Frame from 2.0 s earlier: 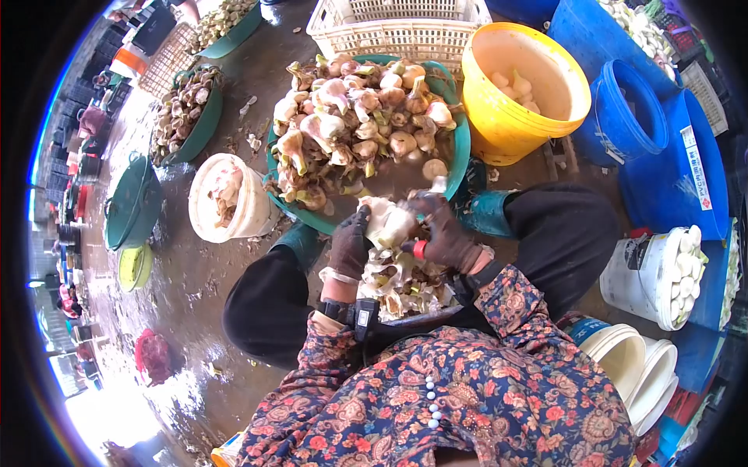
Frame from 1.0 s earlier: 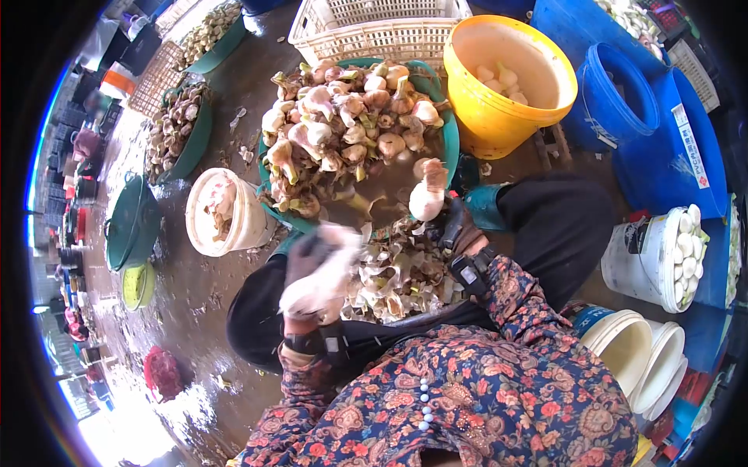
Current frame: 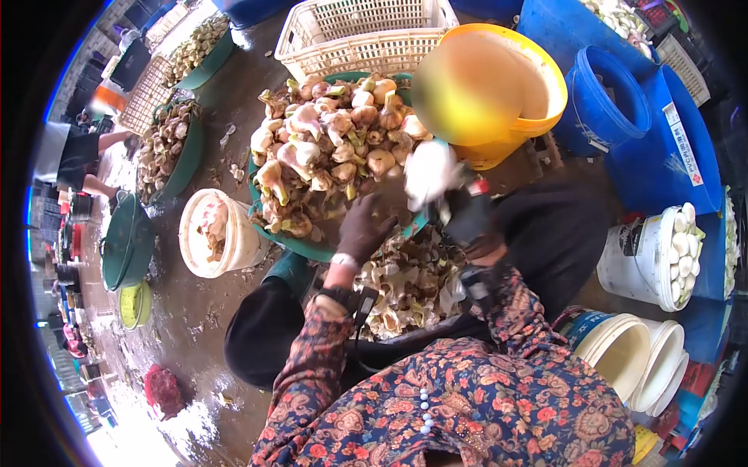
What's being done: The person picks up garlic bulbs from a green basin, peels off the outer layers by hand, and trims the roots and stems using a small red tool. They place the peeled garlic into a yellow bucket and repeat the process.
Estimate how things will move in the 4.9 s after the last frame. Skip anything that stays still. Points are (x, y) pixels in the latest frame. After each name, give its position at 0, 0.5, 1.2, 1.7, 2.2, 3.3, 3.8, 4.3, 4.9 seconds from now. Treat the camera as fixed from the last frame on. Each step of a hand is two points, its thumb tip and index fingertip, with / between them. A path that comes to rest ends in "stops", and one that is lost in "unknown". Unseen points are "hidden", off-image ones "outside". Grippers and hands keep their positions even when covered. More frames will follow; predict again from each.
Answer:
small knife with red band: (477, 186) (453, 194) (417, 227) (423, 214) (410, 227) (434, 210) (473, 177) (431, 204) (448, 194)
garlic bulb: (411, 185) (409, 183) (384, 228) (395, 226) (403, 244) (410, 222) (509, 32) hidden hidden
left hand: (394, 218)/(382, 195) (419, 195)/(408, 175) (394, 244)/(385, 219) (394, 233)/(387, 220) (395, 251)/(393, 239) (358, 304)/(361, 291) (386, 159)/(386, 144) (388, 203)/(378, 194) (427, 191)/(417, 184)
right hand: (466, 171)/(436, 171) (449, 177)/(433, 195) (404, 217)/(402, 226) (416, 202)/(391, 222) (396, 224)/(392, 233) (424, 207)/(409, 209) (480, 155)/(444, 167) (426, 188)/(416, 210) (441, 187)/(439, 195)

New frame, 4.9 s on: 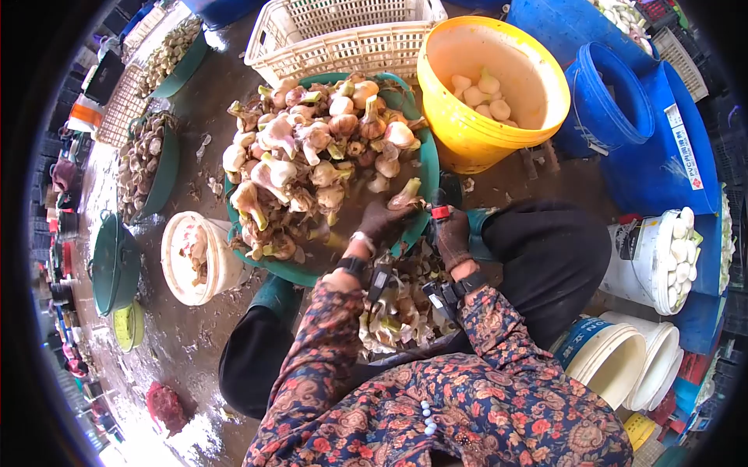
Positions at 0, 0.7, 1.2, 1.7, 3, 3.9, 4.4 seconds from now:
small knife with red band: (439, 211) (409, 239) (400, 241) (394, 253) (389, 296) (413, 245) (376, 285)
garlic bulb: (404, 201) (379, 259) (380, 274) (377, 281) (352, 290) (386, 278) (371, 327)
left hand: (417, 210)/(405, 199) (368, 254)/(372, 251) (393, 281)/(381, 258) (377, 274)/(375, 269) (323, 262)/(342, 256) (348, 303)/(349, 294) (289, 284)/(305, 282)
right hand: (431, 205)/(429, 212) (399, 226)/(392, 242) (391, 239)/(397, 230) (378, 246)/(378, 246) (373, 294)/(360, 263) (394, 252)/(386, 251) (364, 277)/(353, 295)

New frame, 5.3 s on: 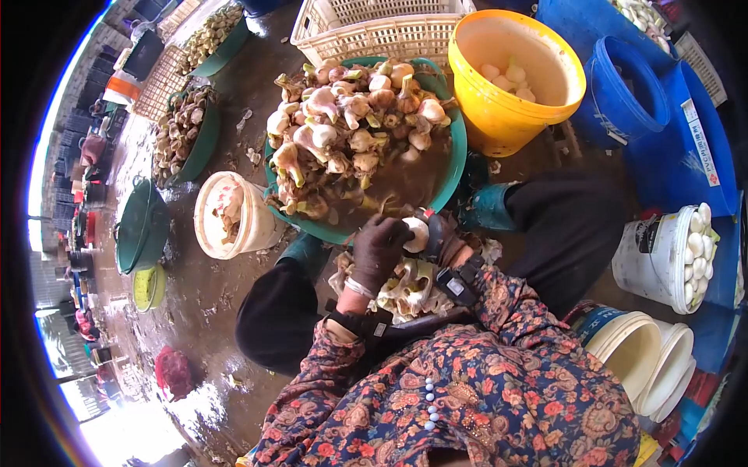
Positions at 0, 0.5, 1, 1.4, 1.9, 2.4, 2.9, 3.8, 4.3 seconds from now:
small knife with red band: (427, 214) (527, 139) (457, 173) (464, 175) (425, 198) (427, 198) (413, 215) (432, 202) (443, 195)
garlic bulb: (414, 235) (479, 58) hidden hidden hidden hidden hidden hidden hidden
garlic bulb: hidden hidden hidden (423, 162) (400, 201) (388, 198) (405, 231) (408, 216) (420, 209)
left hand: (411, 239)/(406, 225) (416, 182)/(403, 162) (429, 167)/(409, 148) (438, 170)/(425, 165) (415, 217)/(390, 184) (408, 216)/(400, 199) (392, 226)/(391, 219) (373, 242)/(368, 222) (371, 264)/(373, 253)
right hand: (408, 229)/(405, 221) (512, 120)/(470, 117) (451, 162)/(438, 172) (461, 161)/(448, 179) (418, 184)/(420, 204) (425, 183)/(399, 203) (398, 216)/(390, 222) (422, 193)/(410, 202) (436, 187)/(412, 197)

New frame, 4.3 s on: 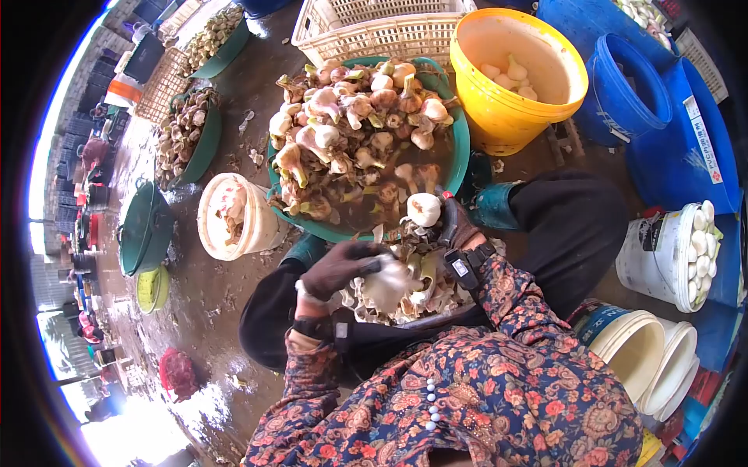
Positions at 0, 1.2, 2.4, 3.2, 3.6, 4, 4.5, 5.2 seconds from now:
small knife with red band: (446, 195) (412, 209) (415, 224) (420, 207) (439, 196) (495, 153) (447, 184) (436, 192)
garlic bulb: hidden (401, 216) (386, 223) (395, 224) (415, 206) (451, 119) hidden hidden
left hand: (375, 264)/(377, 253) (415, 227)/(398, 202) (365, 221)/(369, 208) (384, 226)/(376, 215) (346, 252)/(354, 250) (388, 215)/(379, 191) (410, 175)/(406, 169) (423, 207)/(414, 190)
right hand: (439, 187)/(416, 197) (414, 204)/(421, 204) (399, 223)/(386, 204) (411, 203)/(403, 206) (427, 193)/(409, 195) (487, 140)/(449, 141) (441, 168)/(436, 190) (430, 183)/(436, 201)

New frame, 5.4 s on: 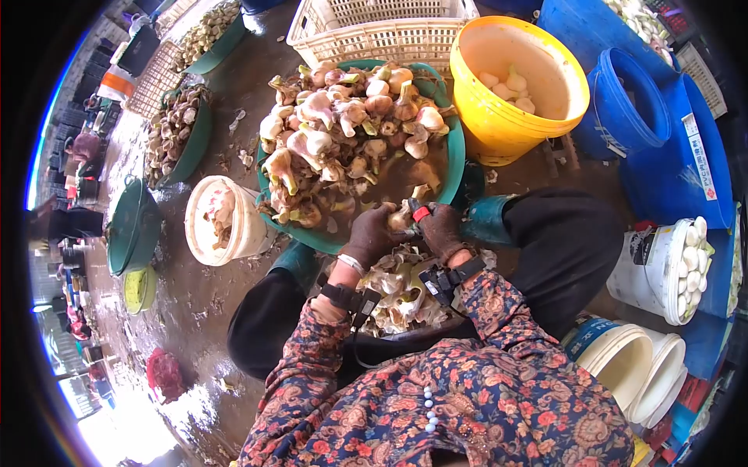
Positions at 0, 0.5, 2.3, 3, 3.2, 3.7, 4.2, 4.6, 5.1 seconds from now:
small knife with red band: (420, 212) (420, 218) (449, 214) (431, 228) (434, 220) (437, 232) (498, 120) (408, 229) (429, 233)
garlic bulb: (400, 218) (392, 217) (424, 220) (412, 246) (409, 234) (416, 245) (416, 60) hidden hidden
garlic bulb: hidden hidden hidden (401, 201) (401, 201) (401, 201) (400, 188) (381, 247) (387, 256)
left hand: (413, 236)/(398, 209) (388, 220)/(390, 222) (353, 302)/(361, 290) (395, 248)/(397, 237) (409, 271)/(407, 268) (394, 212)/(380, 199) (411, 206)/(408, 199) (407, 258)/(385, 235) (410, 272)/(388, 239)
right hand: (410, 201)/(420, 215) (411, 204)/(403, 216) (439, 202)/(424, 206) (415, 221)/(399, 225) (420, 213)/(406, 217) (430, 224)/(424, 232) (485, 97)/(452, 100) (398, 222)/(407, 227) (416, 215)/(387, 236)

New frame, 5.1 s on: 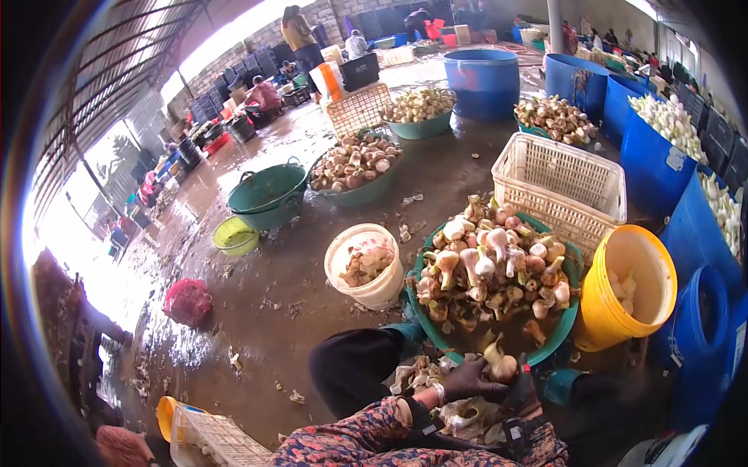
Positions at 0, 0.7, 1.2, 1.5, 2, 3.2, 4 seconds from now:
small knife with red band: (525, 369) (513, 378) (512, 372) (512, 369) (545, 362) (524, 360) (523, 358)
garlic bulb: (501, 365) (489, 371) (477, 366) (493, 369) (531, 361) hidden hidden
garlic bulb: (534, 330) (534, 330) (534, 330) (534, 330) (534, 330) (509, 349) (507, 365)
left hand: (499, 387)/(496, 358) (487, 359)/(488, 364) (475, 359)/(477, 359) (473, 352)/(479, 343) (452, 349)/(457, 346) (512, 360)/(511, 344) (500, 360)/(501, 360)
right hand: (525, 353)/(496, 356) (506, 366)/(492, 358) (471, 386)/(475, 368) (509, 363)/(501, 365) (545, 355)/(535, 355) (526, 348)/(518, 353) (521, 347)/(516, 343)

